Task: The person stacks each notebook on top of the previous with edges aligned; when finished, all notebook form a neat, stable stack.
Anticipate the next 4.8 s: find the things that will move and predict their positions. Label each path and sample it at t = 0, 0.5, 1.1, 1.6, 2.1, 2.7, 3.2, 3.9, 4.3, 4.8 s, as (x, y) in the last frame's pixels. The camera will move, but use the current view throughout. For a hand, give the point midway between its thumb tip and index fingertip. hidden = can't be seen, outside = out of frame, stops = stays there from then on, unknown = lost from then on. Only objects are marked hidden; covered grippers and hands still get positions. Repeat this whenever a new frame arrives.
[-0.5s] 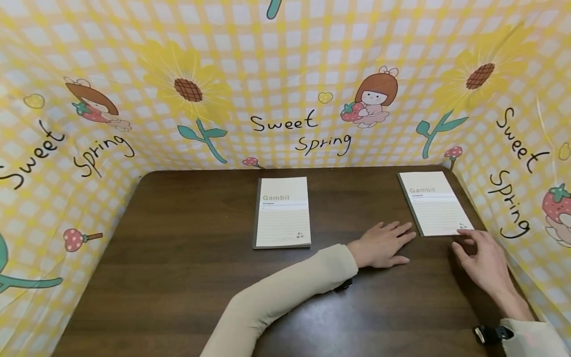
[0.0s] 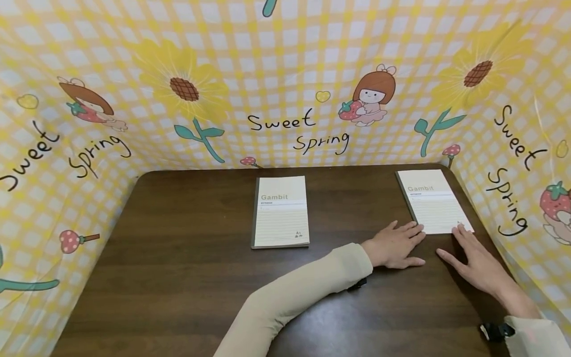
cream Gambit notebook with grey spine: (433, 200) (418, 204) (387, 210) (366, 219) (364, 221) (363, 223) (372, 233) (344, 221) (309, 209) (282, 204)
left hand: (414, 246) (399, 248) (367, 258) (346, 270) (349, 255) (331, 235) (333, 245) (306, 233) (271, 225) (248, 219)
right hand: (433, 237) (417, 244) (388, 256) (369, 268) (374, 253) (386, 244) (386, 251) (359, 241) (324, 229) (298, 221)

